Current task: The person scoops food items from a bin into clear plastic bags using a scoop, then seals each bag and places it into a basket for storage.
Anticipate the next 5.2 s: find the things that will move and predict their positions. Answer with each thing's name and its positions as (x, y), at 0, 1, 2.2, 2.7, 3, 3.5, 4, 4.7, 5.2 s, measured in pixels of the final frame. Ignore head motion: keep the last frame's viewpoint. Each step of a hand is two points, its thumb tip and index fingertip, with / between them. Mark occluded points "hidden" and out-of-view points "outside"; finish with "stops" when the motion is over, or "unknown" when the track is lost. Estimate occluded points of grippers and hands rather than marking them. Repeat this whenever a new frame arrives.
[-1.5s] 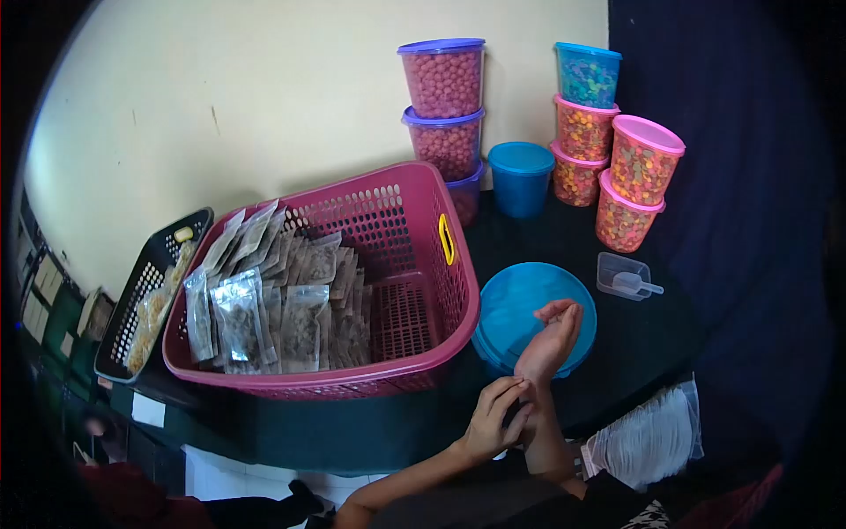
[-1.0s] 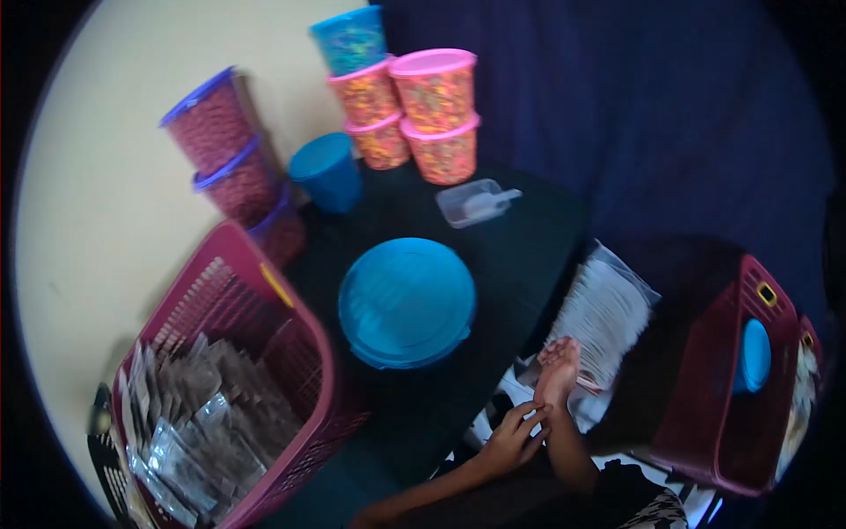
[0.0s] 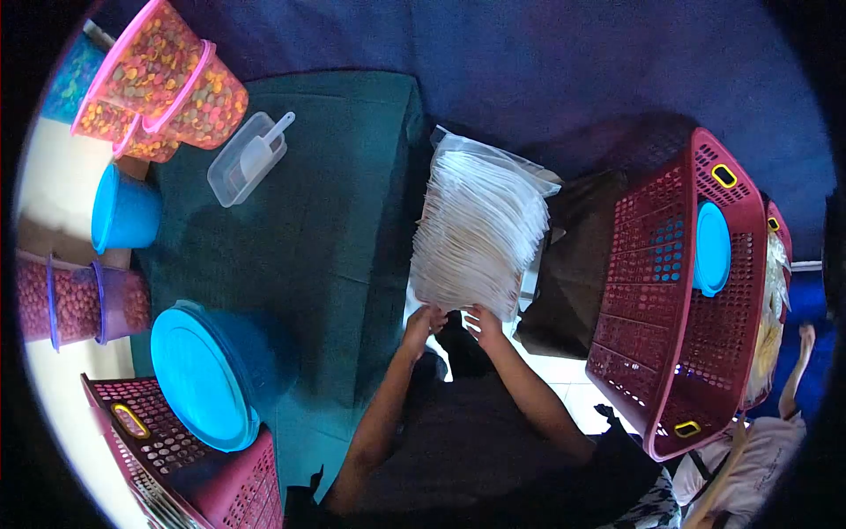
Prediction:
large round blue lid: (201, 378) (201, 378) (198, 392) (120, 375) (149, 300) (180, 293) stops
translucent plastic scoop: (262, 149) (262, 149) (262, 149) (262, 149) (262, 149) (262, 149) (262, 149) (256, 154) (147, 229)
clear zip bag: hidden (292, 506) outside outside outside (258, 528) (237, 492) (268, 508) (266, 511)
left hand: (432, 304)/(439, 308) outside/(243, 452) outside/(248, 521) outside/(260, 522) outside/(261, 511) outside/(238, 497) outside/(231, 450) outside/(251, 478) outside/(247, 479)
right hand: (475, 302)/(471, 304) (350, 488)/(333, 492) (248, 443)/(238, 441) (138, 407)/(131, 401) (165, 310)/(162, 307) (145, 306)/(141, 304) (239, 480)/(229, 474) (262, 139)/(268, 129) (146, 207)/(152, 202)

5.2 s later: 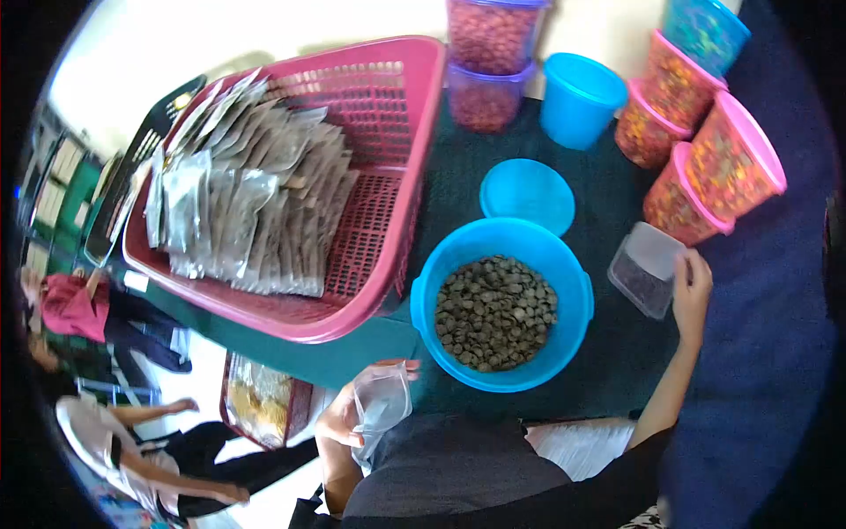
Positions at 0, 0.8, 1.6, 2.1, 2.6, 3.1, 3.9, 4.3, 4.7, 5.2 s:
translucent plastic scoop: (660, 253) (505, 302) (502, 321) (502, 321) (502, 321) (502, 321) (497, 330) (492, 345) (511, 324) (588, 281)
clear zip bag: (378, 409) (388, 406) (377, 393) (371, 385) (374, 386) (377, 388) (396, 385) (402, 396) (404, 382) (472, 336)
left hand: (359, 448)/(401, 367) (357, 415)/(437, 379) unknown
right hand: (679, 257)/(677, 259) (520, 301)/(522, 288) (563, 522)/(561, 521) outside unknown

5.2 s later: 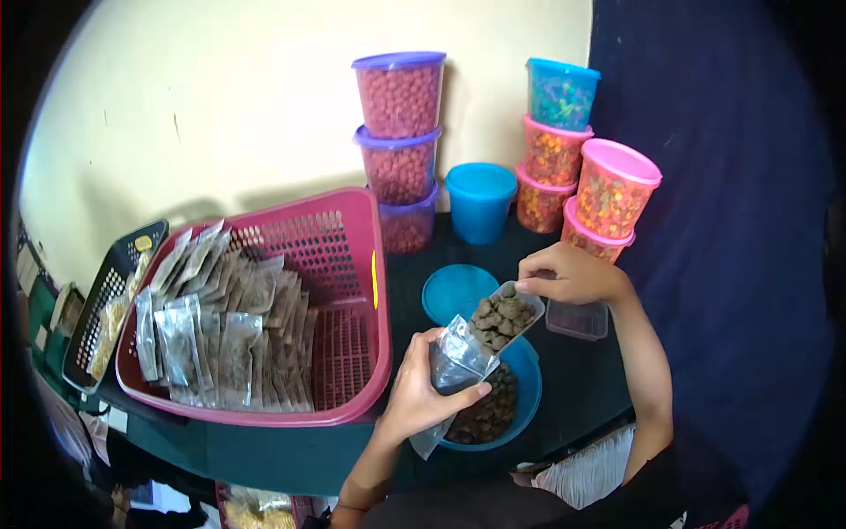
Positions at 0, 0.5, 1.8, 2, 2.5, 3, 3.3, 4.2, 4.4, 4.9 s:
translucent plastic scoop: (508, 315) (493, 322) (515, 359) (519, 350) (497, 356) (499, 345) (493, 384) (468, 382) (462, 381) (465, 388)
clear zip bag: (452, 377) (477, 363) (460, 390) (461, 395) (459, 397) (442, 403) (415, 414) (426, 407) (413, 427) (388, 442)
left hand: (481, 389)/(448, 335) (502, 362)/(463, 317) (426, 418)/(391, 388) (419, 418)/(399, 385) (419, 417)/(430, 386) (408, 429)/(414, 400) (388, 449)/(390, 418) (409, 452)/(402, 425) (385, 465)/(387, 438) (354, 469)/(367, 442)
right hand: (522, 289)/(531, 290) (502, 298)/(512, 291) (534, 343)/(537, 344) (539, 330)/(547, 329) (514, 332)/(530, 323) (521, 320)/(535, 316) (508, 361)/(510, 356) (493, 366)/(479, 340) (472, 381)/(470, 357) (494, 378)/(479, 370)

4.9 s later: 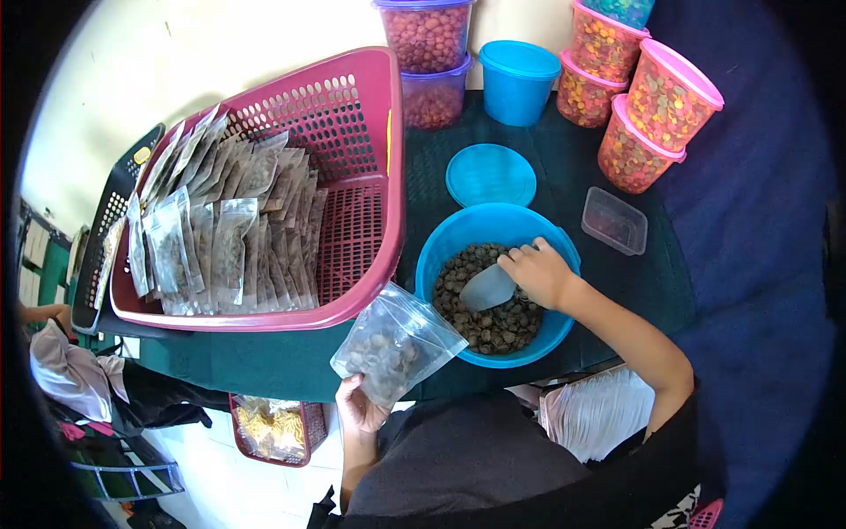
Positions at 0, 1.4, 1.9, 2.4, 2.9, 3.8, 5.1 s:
translucent plastic scoop: (490, 286) (461, 230) (463, 286) (479, 280) (523, 241) (490, 243) (499, 272)
clear zip bag: (395, 346) (412, 334) (413, 325) (412, 332) (417, 333) (429, 318) (426, 338)
left hand: (354, 380)/(372, 346) (362, 353)/(388, 327) (358, 350)/(385, 323) (358, 355)/(383, 328) (364, 361)/(385, 336) (401, 352)/(407, 323) (386, 366)/(403, 330)
right hand: (524, 277)/(509, 265) (484, 239)/(479, 226) (496, 292)/(479, 278) (508, 280)/(512, 272) (554, 226)/(560, 226) (504, 226)/(504, 213) (508, 258)/(521, 251)

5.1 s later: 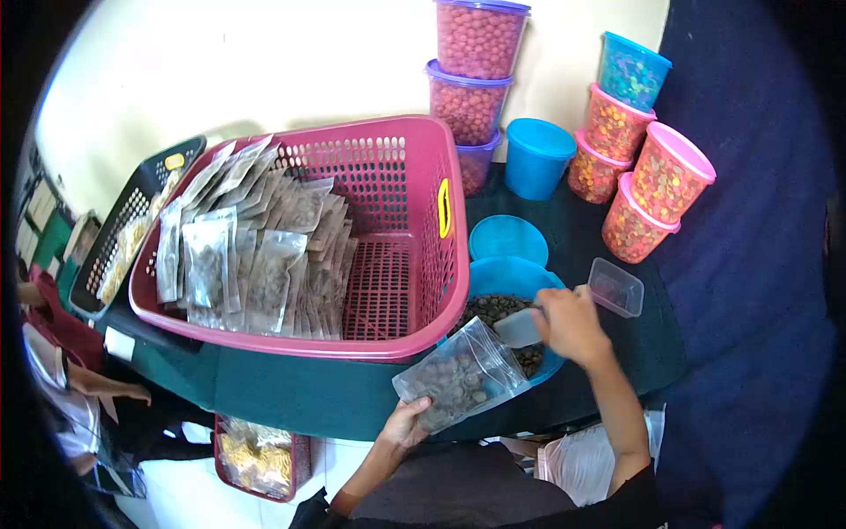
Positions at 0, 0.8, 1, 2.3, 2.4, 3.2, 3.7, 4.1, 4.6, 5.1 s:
clear zip bag: (460, 378) (459, 379) (463, 392) (417, 507) (401, 506) (323, 486) (335, 487) (372, 489) (404, 508) (394, 528)
left hand: (425, 400)/(436, 372) (430, 402)/(435, 377) (434, 421)/(436, 393) outside/(394, 505) outside/(380, 504) (302, 499)/(306, 479) (313, 499)/(315, 478) (349, 508)/(346, 484) (314, 525)/(371, 507) (365, 501)/(362, 511)
right hand: (536, 313)/(545, 308) (516, 383)/(524, 356) (498, 390)/(505, 371) (462, 511)/(460, 505) (447, 508)/(445, 502) (360, 480)/(361, 479) (374, 480)/(372, 477) (410, 492)/(412, 488) (453, 493)/(447, 491) (407, 509)/(392, 503)

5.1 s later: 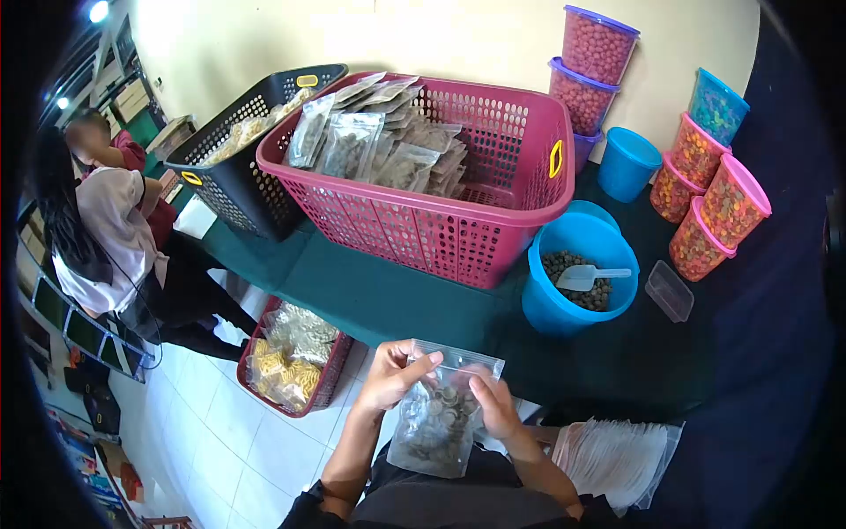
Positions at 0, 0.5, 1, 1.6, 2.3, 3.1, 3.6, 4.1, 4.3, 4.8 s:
clear zip bag: (442, 410) (479, 227) (452, 108) (445, 145) (424, 114) hidden hidden hidden hidden hidden
clear zip bag: hidden hidden hidden hidden hidden hidden hidden (586, 455) (609, 456) (640, 463)
left hand: (439, 356)/(428, 370) (303, 227)/(316, 227) (248, 201)/(253, 204) (277, 217)/(265, 205) (256, 184)/(264, 188) (502, 477)/(527, 468) (540, 452)/(544, 446) (594, 433)/(586, 436) (608, 433)/(603, 439) (633, 418)/(635, 420)
right hand: (474, 376)/(456, 376) (525, 167)/(498, 191) (470, 82)/(469, 97) (453, 118)/(459, 135) (434, 89)/(460, 98) (510, 413)/(511, 408) (531, 462)/(530, 457) (577, 482)/(575, 474) (592, 481)/(591, 473) (603, 491)/(610, 486)

